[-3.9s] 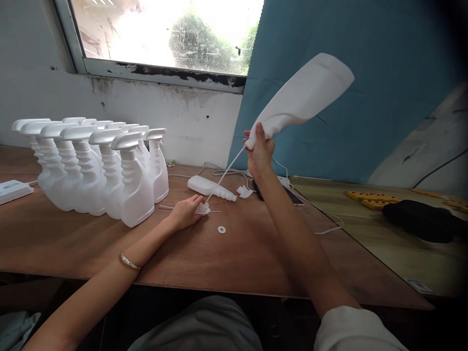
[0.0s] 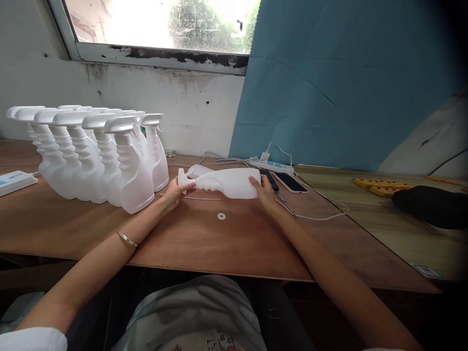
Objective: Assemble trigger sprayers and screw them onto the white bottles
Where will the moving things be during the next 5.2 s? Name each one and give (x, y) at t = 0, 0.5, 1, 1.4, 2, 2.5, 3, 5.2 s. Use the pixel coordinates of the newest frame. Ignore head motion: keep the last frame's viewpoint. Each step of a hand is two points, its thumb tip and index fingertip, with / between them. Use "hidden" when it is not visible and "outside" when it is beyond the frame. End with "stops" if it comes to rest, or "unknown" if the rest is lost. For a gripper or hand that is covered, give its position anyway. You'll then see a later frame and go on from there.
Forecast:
white plastic bottle: (230, 182) (230, 189) (231, 189) (233, 185) (229, 185) (225, 189) (222, 182) (174, 160)
white trigger sprayer with tube: (183, 180) (185, 178) (186, 180) (183, 181) (181, 177) (179, 176) (182, 155) (172, 122)
left hand: (196, 184)/(190, 178) (199, 188)/(192, 176) (199, 185)/(194, 177) (195, 177)/(196, 181) (194, 179)/(196, 169) (199, 185)/(195, 169) (211, 193)/(209, 178) (177, 179)/(166, 164)
right hand: (251, 178)/(253, 179) (247, 182)/(244, 181) (249, 182)/(246, 181) (256, 179)/(257, 169) (252, 180)/(251, 173) (244, 183)/(241, 181) (243, 182)/(243, 181) (302, 170)/(288, 211)

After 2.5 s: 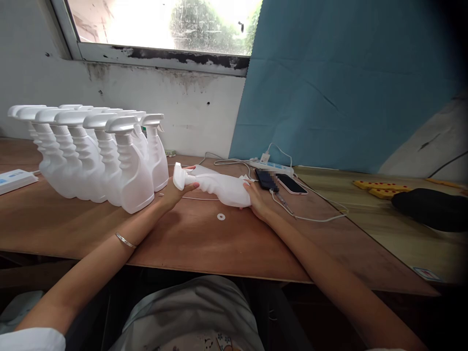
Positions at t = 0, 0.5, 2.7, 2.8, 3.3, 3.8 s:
white plastic bottle: (225, 189) (222, 183) (174, 160) (174, 159) (174, 166) (174, 166)
white trigger sprayer with tube: (179, 176) (183, 155) (173, 122) stops
left hand: (199, 185)/(195, 169) (211, 193)/(209, 178) (177, 179)/(167, 164) (180, 178)/(167, 161) (213, 219)/(223, 213) (214, 218)/(216, 218)
right hand: (244, 184)/(241, 181) (243, 182)/(243, 182) (302, 172)/(288, 212) (264, 159)/(262, 187) (241, 190)/(246, 183) (244, 189)/(249, 182)

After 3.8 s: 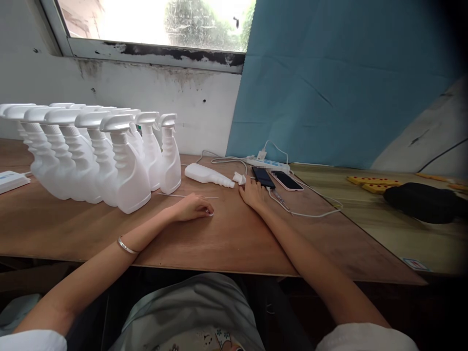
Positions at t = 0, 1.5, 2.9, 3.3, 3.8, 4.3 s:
white trigger sprayer head: (239, 178) (209, 196) (205, 202) stops
small white ring gasket: (211, 214) (202, 187) (207, 195) (207, 195) (208, 197) (208, 199)
left hand: (211, 216)/(214, 216) (210, 199)/(205, 197) (204, 205)/(206, 198) stops
right hand: (241, 187)/(246, 179) (210, 201)/(211, 187) (206, 201)/(209, 200) (207, 200)/(209, 201) (206, 205)/(210, 193) (206, 207)/(209, 195)

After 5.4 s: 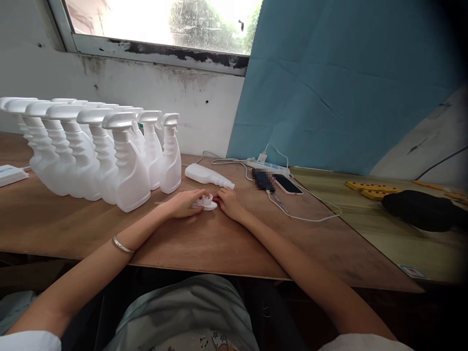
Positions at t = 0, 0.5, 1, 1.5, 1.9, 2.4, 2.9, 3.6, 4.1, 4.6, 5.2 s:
thin white dip tube: (190, 196) (249, 164) (242, 167) (243, 168) (239, 163) (238, 160) (236, 159) (236, 160) (239, 163) (234, 161) (228, 162)
right hand: (215, 198)/(214, 199) (216, 189)/(218, 189) (213, 191)/(217, 188) (213, 191)/(216, 187) (212, 193)/(213, 187) (212, 194)/(212, 187) (212, 193)/(212, 187) (211, 194)/(212, 190) (209, 195)/(210, 197) stops

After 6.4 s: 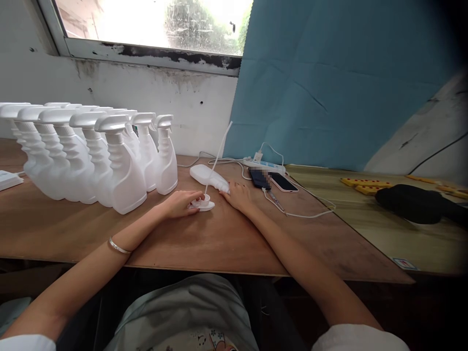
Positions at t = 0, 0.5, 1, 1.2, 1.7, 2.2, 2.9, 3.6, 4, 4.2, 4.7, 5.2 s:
white plastic bottle: (210, 178) (258, 137) (358, 32) (340, 31) (240, 147) (219, 152) (230, 159) (213, 158) (209, 157) stops
thin white dip tube: (218, 157) (218, 160) (219, 160) (219, 160) (206, 192) hidden hidden hidden hidden hidden hidden hidden
left hand: (200, 209)/(203, 202) (199, 209)/(204, 202) (199, 210)/(205, 201) (199, 209)/(205, 201) (199, 209)/(203, 199) (199, 209)/(201, 196) (198, 209)/(199, 204) (204, 206)/(201, 200) (202, 204)/(202, 191) (202, 205)/(201, 188) stops
right hand: (221, 191)/(228, 185) (254, 144)/(241, 153) (262, 99)/(266, 94) (251, 101)/(250, 98) (208, 177)/(212, 173) (203, 190)/(208, 182) (200, 196)/(206, 194) (201, 193)/(204, 190) stops

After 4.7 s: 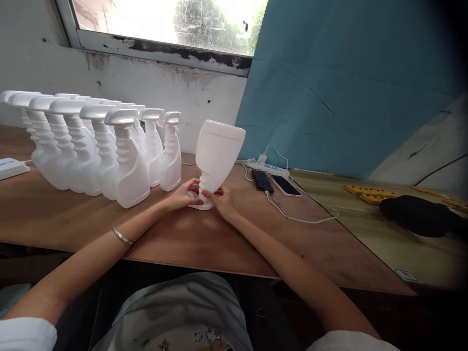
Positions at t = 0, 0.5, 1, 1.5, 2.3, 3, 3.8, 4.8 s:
white plastic bottle: (217, 156) (214, 156) (213, 156) (213, 155) (215, 155) (232, 161) (241, 165) (246, 165)
white trigger sprayer head: (201, 202) (200, 202) (199, 203) (199, 202) (201, 203) (205, 192) (212, 200) (208, 190)
left hand: (204, 203)/(204, 187) (204, 204)/(204, 185) (204, 203)/(204, 184) (203, 203)/(204, 184) (207, 202)/(202, 186) (202, 189)/(198, 182) (208, 198)/(203, 190) (203, 188)/(212, 179)
right hand: (203, 191)/(207, 187) (203, 192)/(206, 187) (203, 192)/(206, 187) (203, 192)/(206, 187) (204, 190)/(206, 186) (226, 181)/(220, 182) (236, 172)/(222, 178) (224, 176)/(230, 175)

